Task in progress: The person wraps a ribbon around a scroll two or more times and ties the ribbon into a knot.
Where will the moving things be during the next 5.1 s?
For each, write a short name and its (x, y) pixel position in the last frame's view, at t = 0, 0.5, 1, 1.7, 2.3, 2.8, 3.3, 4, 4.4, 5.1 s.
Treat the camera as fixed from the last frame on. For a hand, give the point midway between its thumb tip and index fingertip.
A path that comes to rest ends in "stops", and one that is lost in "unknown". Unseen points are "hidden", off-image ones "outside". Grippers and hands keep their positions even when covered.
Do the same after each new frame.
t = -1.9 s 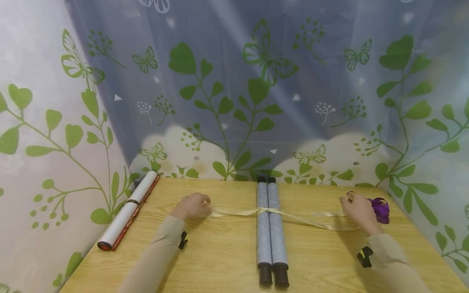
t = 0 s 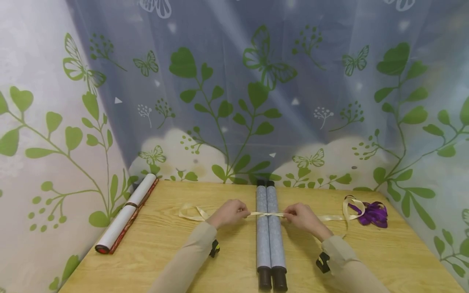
left hand: (247, 211) (252, 198) (253, 192) (253, 190) (261, 180) (261, 180) (262, 179) (263, 179) (260, 178) (246, 201)
right hand: (282, 212) (289, 211) (298, 208) (306, 209) (309, 204) (282, 180) (262, 162) (261, 179) stops

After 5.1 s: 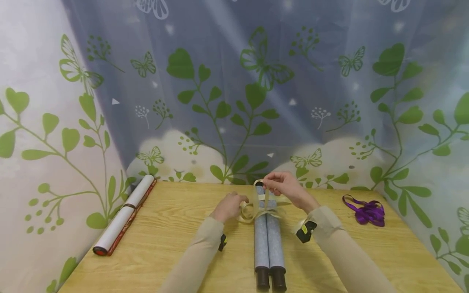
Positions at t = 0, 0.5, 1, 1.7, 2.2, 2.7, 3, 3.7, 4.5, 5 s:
cream satin ribbon: (265, 210) (265, 210) (263, 209) (263, 210) (263, 209) (262, 210) (269, 228) (265, 220) stops
left hand: (244, 201) (241, 200) (245, 184) (245, 176) (247, 188) (269, 195) (277, 206) (262, 197) (258, 179) (259, 178)
right hand: (262, 180) (262, 181) (261, 181) (261, 181) (262, 181) (264, 180) (264, 181) (264, 181) (264, 184) (278, 225)

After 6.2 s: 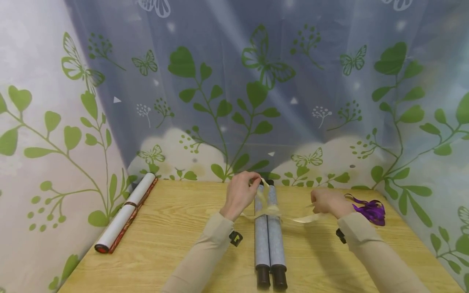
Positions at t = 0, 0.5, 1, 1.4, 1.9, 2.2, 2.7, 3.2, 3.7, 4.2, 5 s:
left hand: (260, 177) (260, 177) (260, 178) (261, 178) (261, 179) (260, 179) (261, 179) (259, 179) (253, 179) (255, 180) (248, 188)
right hand: (308, 205) (318, 196) (304, 207) (273, 210) (271, 203) (272, 205) (270, 203) (273, 204) (270, 202) (269, 207) (276, 201)

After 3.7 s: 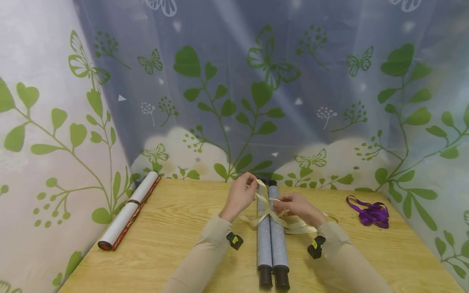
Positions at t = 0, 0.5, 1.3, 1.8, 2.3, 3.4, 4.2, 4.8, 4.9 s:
left hand: (256, 180) (259, 181) (251, 188) (242, 196) (231, 200) (221, 208) (226, 186) (240, 184) (240, 184)
right hand: (273, 202) (272, 208) (279, 202) (289, 204) (295, 205) (312, 211) (313, 203) (309, 195) (308, 195)

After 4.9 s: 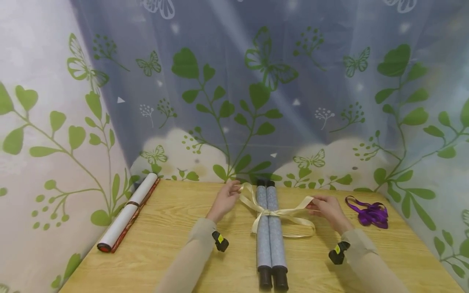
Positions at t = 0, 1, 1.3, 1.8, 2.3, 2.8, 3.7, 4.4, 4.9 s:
blue-gray double scroll with dark ends: (270, 234) (270, 234) (270, 234) (270, 233) (269, 233) (259, 233) (230, 231) (201, 228) (179, 226)
cream satin ribbon: (269, 213) (269, 213) (270, 214) (271, 213) (271, 214) (261, 213) (241, 216) (214, 213) (196, 212)
left hand: (239, 185) (244, 192) (249, 196) (268, 208) (271, 212) (265, 212) (236, 212) (208, 209) (189, 209)
right hand: (307, 196) (301, 199) (302, 200) (294, 215) (277, 213) (270, 210) (266, 217) (294, 214) (315, 211)

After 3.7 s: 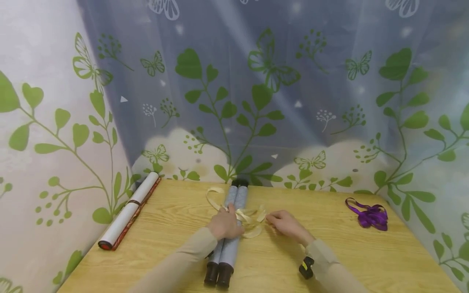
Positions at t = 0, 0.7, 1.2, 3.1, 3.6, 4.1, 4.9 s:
blue-gray double scroll with dark ends: (230, 230) (202, 227) (180, 225) (159, 219) (154, 219) stops
cream satin ribbon: (242, 216) (216, 212) (198, 210) (182, 208) (171, 206) stops
purple satin ribbon: (372, 216) (372, 216) (372, 216) (365, 209) (346, 208) (333, 210) (291, 214)
left hand: (236, 212) (209, 209) (190, 208) (172, 205) (192, 202) (218, 202) (270, 198)
right hand: (266, 217) (294, 214) (315, 212) (348, 217) (333, 218) (317, 206) (273, 191)

